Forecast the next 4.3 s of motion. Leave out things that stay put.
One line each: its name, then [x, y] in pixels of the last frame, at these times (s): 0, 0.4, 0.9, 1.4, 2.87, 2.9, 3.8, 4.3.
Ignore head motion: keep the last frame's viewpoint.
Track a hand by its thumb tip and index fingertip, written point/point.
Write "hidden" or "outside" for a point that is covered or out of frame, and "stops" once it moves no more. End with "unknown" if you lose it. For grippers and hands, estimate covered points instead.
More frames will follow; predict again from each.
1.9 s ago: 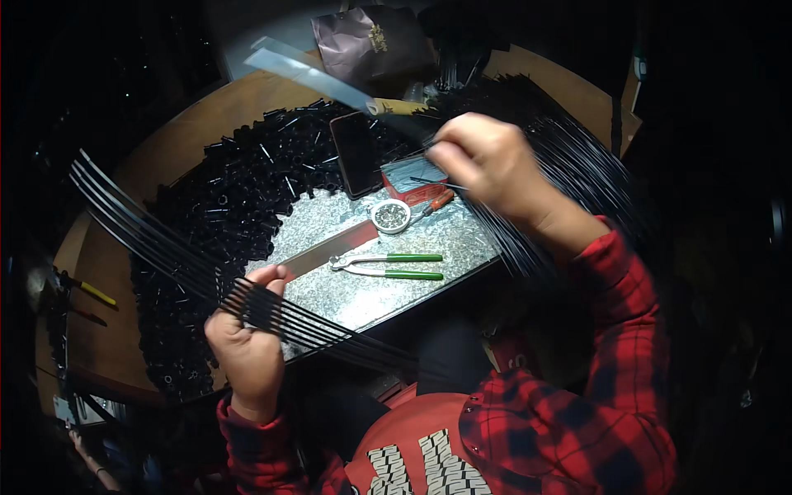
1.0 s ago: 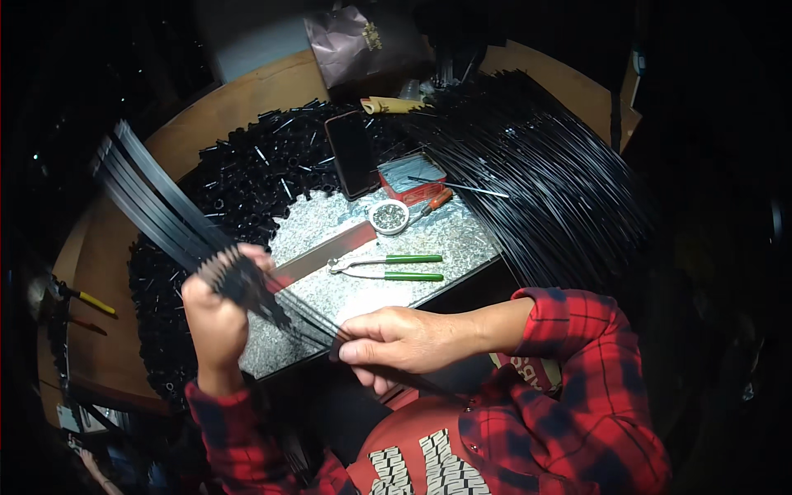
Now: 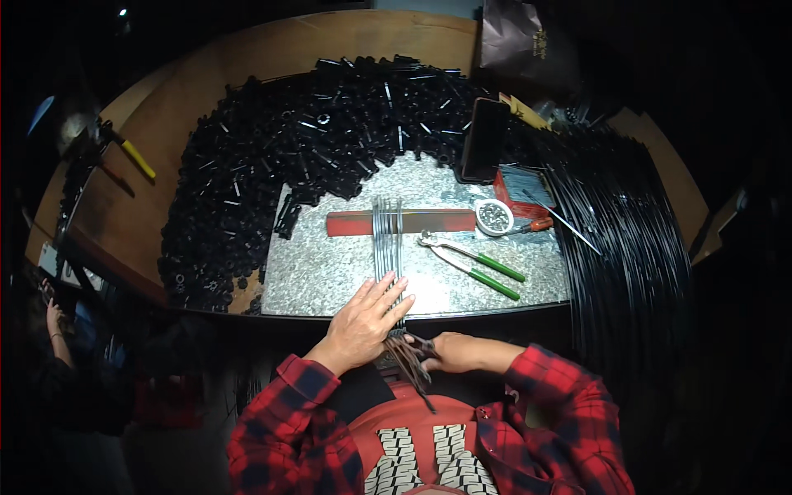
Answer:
bundle of black umbrella ribs: [391, 291] [391, 279] [388, 271] stops
left hand: [409, 341]/[412, 296] [398, 337]/[409, 281] [408, 329]/[403, 274] [406, 333]/[404, 270] [408, 333]/[398, 272] stops
right hand: [422, 369]/[425, 358] [531, 181]/[526, 180] [523, 181]/[524, 180] [493, 173]/[489, 166] [422, 201]/[405, 188] [423, 200]/[406, 187] [425, 199]/[421, 195] [424, 199]/[418, 194]

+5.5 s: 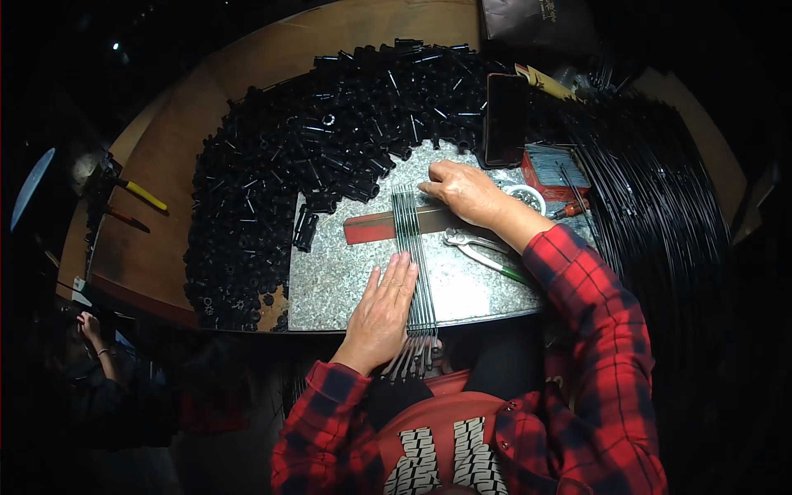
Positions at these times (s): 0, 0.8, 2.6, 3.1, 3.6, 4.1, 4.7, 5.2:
thin metal wire: hidden hidden hidden hidden hidden hidden [520, 150] [435, 189]
right hand: [436, 192]/[424, 186] [432, 195]/[426, 187] [435, 193]/[438, 191] [436, 189]/[433, 185] [443, 181]/[437, 177] [554, 161]/[554, 161] [523, 146]/[527, 142] [453, 187]/[441, 179]

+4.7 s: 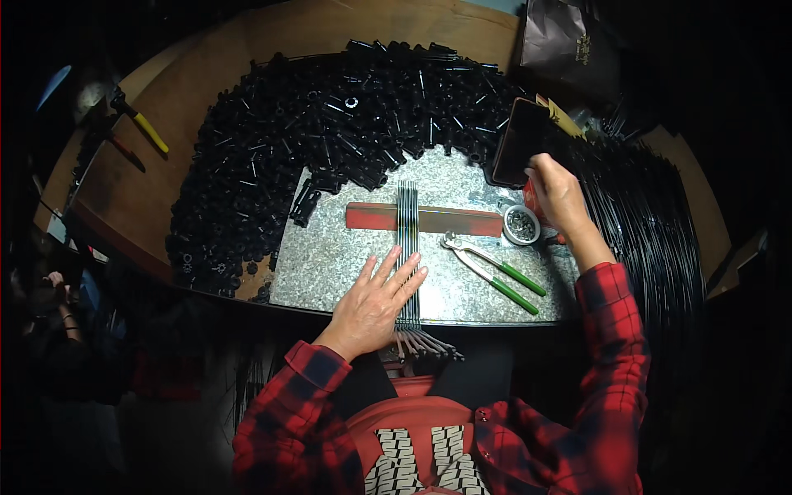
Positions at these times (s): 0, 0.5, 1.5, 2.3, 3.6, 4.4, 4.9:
thin metal wire: [527, 173] [439, 193] [422, 192] [420, 192] [411, 190] [409, 191] hidden
left hand: [406, 324]/[423, 268] [390, 302]/[419, 270] unknown
right hand: [531, 171]/[536, 167] [456, 195]/[446, 185] [440, 197]/[430, 185] [437, 194]/[434, 190] [426, 192]/[421, 184] [425, 192]/[420, 184] [454, 194]/[430, 171]

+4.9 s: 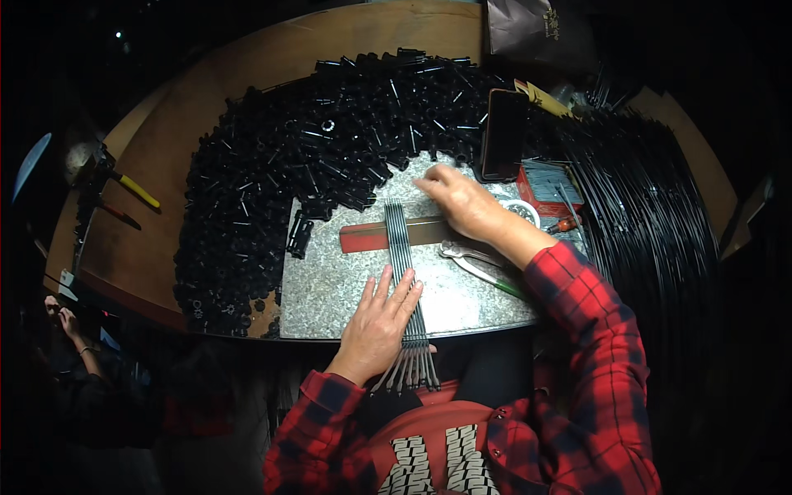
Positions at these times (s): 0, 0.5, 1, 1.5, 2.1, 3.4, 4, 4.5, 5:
bundle of black umbrella ribs: hidden [406, 287] [405, 288] [404, 347] [402, 349] [418, 365] [424, 350] [466, 322] [365, 321]
right hand: [446, 199]/[417, 180] [548, 178]/[545, 175] [538, 162]/[545, 161] [688, 196]/[680, 141] [509, 328]/[473, 328] [520, 356]/[496, 359] [499, 368]/[501, 362] unknown

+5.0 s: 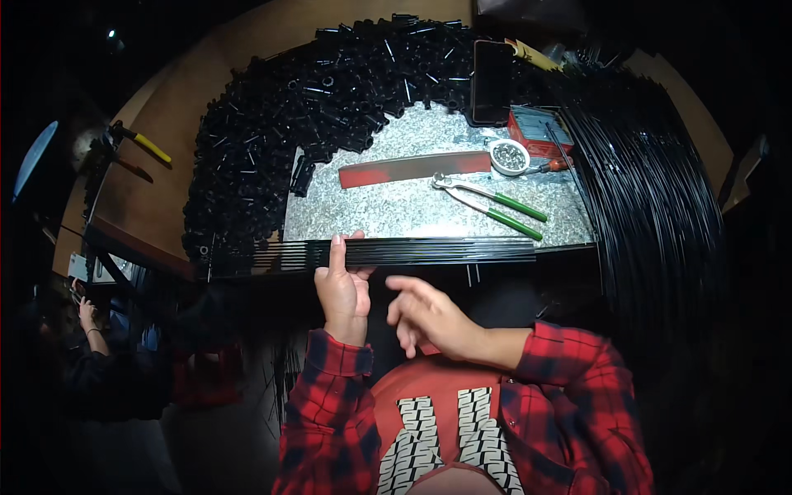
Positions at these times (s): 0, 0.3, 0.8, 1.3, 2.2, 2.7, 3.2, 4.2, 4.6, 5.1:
bundle of black umbrella ribs: [365, 252] [388, 250] [457, 243] [431, 282] [431, 280] [428, 282] [429, 286] stops
black plastic umbrella runner: hidden hidden hidden hidden hidden hidden [292, 171] [390, 225] [393, 223] [397, 226]
left hand: [335, 238]/[348, 235] [370, 241]/[400, 238] [402, 270]/[415, 265] [446, 227]/[445, 183] [390, 237]/[398, 228] [341, 188]/[309, 168] [285, 155]/[281, 157] [382, 226]/[387, 201] [385, 225]/[392, 202] [388, 229]/[397, 205]
right hand: [401, 297]/[385, 292] [475, 213]/[445, 225] [431, 269]/[442, 264] [423, 305]/[423, 293] [418, 258]/[416, 263] [421, 251]/[420, 263] [422, 253]/[421, 269] [416, 255]/[411, 264] [415, 254]/[412, 265] [412, 257]/[406, 262]

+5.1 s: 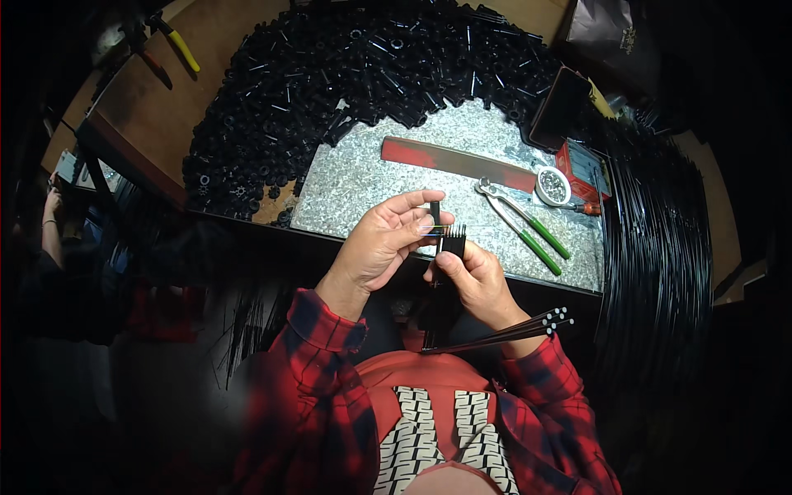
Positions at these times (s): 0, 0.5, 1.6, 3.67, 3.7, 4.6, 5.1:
bundle of black umbrella ribs: [443, 291] [441, 293] [448, 293] [446, 299] [445, 300] [440, 276] [434, 271]
thin metal wire: [465, 230] [452, 233] [462, 231] [460, 229] [459, 229] [456, 217] [453, 211]
left hand: [426, 219]/[441, 197] [432, 240]/[439, 216] [441, 251]/[448, 228] [420, 237]/[446, 226] [422, 237]/[448, 226] [429, 222]/[454, 213] [424, 217]/[452, 207]
right hand: [440, 255]/[429, 257] [436, 257]/[429, 258] [438, 262]/[437, 276] [437, 258]/[435, 277] [438, 258]/[435, 277] [491, 129]/[491, 124] [467, 110]/[476, 107]

